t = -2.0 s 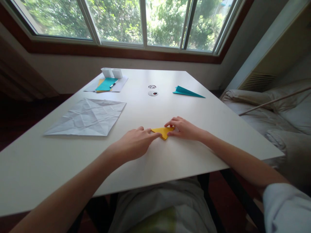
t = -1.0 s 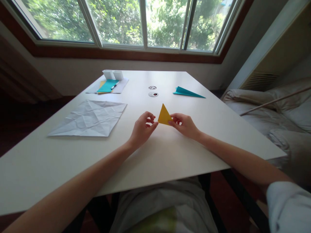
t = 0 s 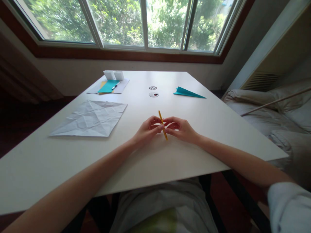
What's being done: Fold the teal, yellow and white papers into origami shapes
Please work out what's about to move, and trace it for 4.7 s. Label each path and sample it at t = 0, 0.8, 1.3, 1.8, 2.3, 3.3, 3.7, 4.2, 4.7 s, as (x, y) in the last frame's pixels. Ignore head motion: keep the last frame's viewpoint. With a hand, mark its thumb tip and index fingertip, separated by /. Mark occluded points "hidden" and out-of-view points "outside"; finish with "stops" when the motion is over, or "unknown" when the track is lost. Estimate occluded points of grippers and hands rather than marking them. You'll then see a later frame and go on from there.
yellow origami paper boat: (163, 125) (165, 123) (163, 123) (162, 127) (165, 123) (168, 128) (167, 125) (165, 131) (165, 131)
left hand: (164, 126)/(162, 123) (159, 122)/(160, 119) (163, 125)/(160, 121) (162, 123)/(159, 123) (167, 130)/(164, 127) (165, 126)/(163, 126) stops
right hand: (165, 131)/(162, 123) (169, 124)/(167, 118) (169, 123)/(166, 120) (167, 128)/(165, 117) (167, 128)/(166, 125) (168, 127)/(171, 128) (170, 121)/(171, 120) (168, 126)/(167, 125) (168, 126)/(167, 125)

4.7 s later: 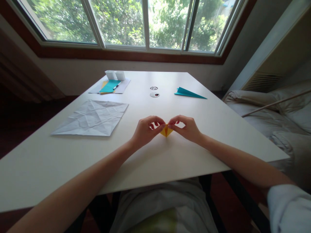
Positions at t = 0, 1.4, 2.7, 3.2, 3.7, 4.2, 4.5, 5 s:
yellow origami paper boat: (167, 131) (165, 132) (168, 132) (167, 133) (167, 133) (168, 133) (168, 133) (168, 121)
left hand: (164, 125)/(164, 125) (152, 125)/(152, 127) (162, 128)/(163, 129) (164, 127)/(165, 128) (164, 129)/(166, 130) (165, 130)/(166, 132) (165, 131)/(166, 133) (161, 120)/(161, 114)
right hand: (169, 126)/(168, 125) (179, 129)/(179, 128) (174, 129)/(173, 130) (171, 129)/(171, 130) (170, 129)/(170, 130) (170, 130)/(168, 130) (169, 131)/(169, 131) (174, 118)/(173, 118)

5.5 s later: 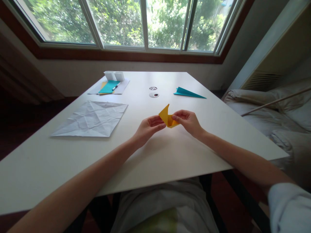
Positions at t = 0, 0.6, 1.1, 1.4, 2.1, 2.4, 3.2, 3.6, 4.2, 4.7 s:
yellow origami paper boat: (168, 118) (164, 121) (165, 129) (169, 123) (172, 126) (172, 126) (172, 126) (171, 126) (166, 123) (167, 121)
left hand: (167, 126)/(168, 117) (165, 123)/(164, 120) (168, 128)/(163, 118) (169, 128)/(166, 129) (170, 131)/(168, 132) (170, 127)/(168, 129) (171, 129)/(167, 132) (171, 128)/(167, 131) (163, 121)/(161, 121) (164, 128)/(162, 123)
right hand: (173, 117)/(173, 117) (169, 124)/(170, 124) (168, 124)/(168, 124) (172, 118)/(172, 118) (169, 127)/(167, 124) (169, 125)/(168, 122) (173, 118)/(172, 119) (174, 116)/(174, 117) (175, 114)/(175, 114) (175, 114)/(176, 114)

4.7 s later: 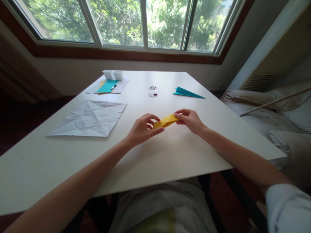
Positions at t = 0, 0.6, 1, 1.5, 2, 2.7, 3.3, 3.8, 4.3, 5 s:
yellow origami paper boat: (166, 121) (164, 122) (161, 128) (160, 133) (160, 133) (163, 131) (163, 132) (185, 99) (192, 95) (193, 95)
left hand: (163, 129)/(160, 123) (156, 121)/(155, 123) (154, 126)/(155, 129) (155, 126)/(157, 125) (159, 130)/(159, 128) (161, 129)/(158, 125) (152, 133)/(154, 134) (149, 126)/(152, 126) (148, 126)/(151, 127) (148, 126)/(151, 128)
right hand: (174, 114)/(175, 114) (171, 122)/(170, 117) (164, 130)/(162, 127) (165, 131)/(166, 132) (165, 131)/(165, 133) (175, 122)/(172, 120) (165, 130)/(162, 130) (185, 97)/(184, 97) (193, 93)/(192, 94) (182, 96)/(180, 97)

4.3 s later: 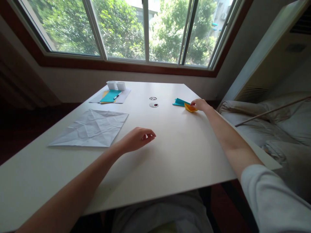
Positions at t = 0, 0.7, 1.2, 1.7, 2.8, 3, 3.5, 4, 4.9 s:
creased white paper sheet: (92, 129) (92, 129) (93, 129) (109, 129) (161, 139) (162, 139) (161, 142) (163, 150) (159, 145)
left hand: (152, 138)/(154, 139) (151, 138)/(154, 139) (121, 122)/(119, 123) (122, 129)/(119, 132) (165, 151)/(161, 132) (161, 156)/(158, 131) (147, 152)/(148, 134) (154, 152)/(158, 133) (146, 136)/(147, 130)
right hand: (192, 106)/(191, 106) (182, 109)/(180, 110) (176, 128)/(174, 129) (175, 131)/(172, 132) (168, 147)/(164, 132) (171, 156)/(166, 131) (178, 150)/(173, 132) (171, 149)/(163, 131) (178, 143)/(174, 124)

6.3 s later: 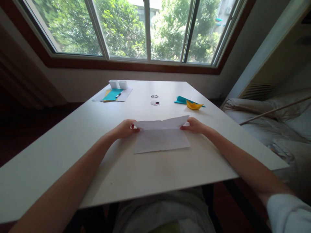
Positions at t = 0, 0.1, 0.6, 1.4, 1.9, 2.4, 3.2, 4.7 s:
creased white paper sheet: (161, 135) (161, 137) (162, 139) (163, 141) (163, 141) (161, 141) (160, 135) (162, 132)
left hand: (140, 131)/(140, 131) (140, 130)/(142, 130) (152, 139)/(157, 131) (164, 150)/(163, 133) (163, 151)/(159, 130) (145, 158)/(145, 129) (142, 140)/(146, 130) (144, 129)/(145, 130)
right hand: (180, 128)/(178, 126) (181, 128)/(179, 128) (179, 133)/(176, 132) (165, 150)/(164, 135) (167, 151)/(163, 130) (179, 151)/(175, 127) (182, 150)/(172, 132) (180, 139)/(181, 139)

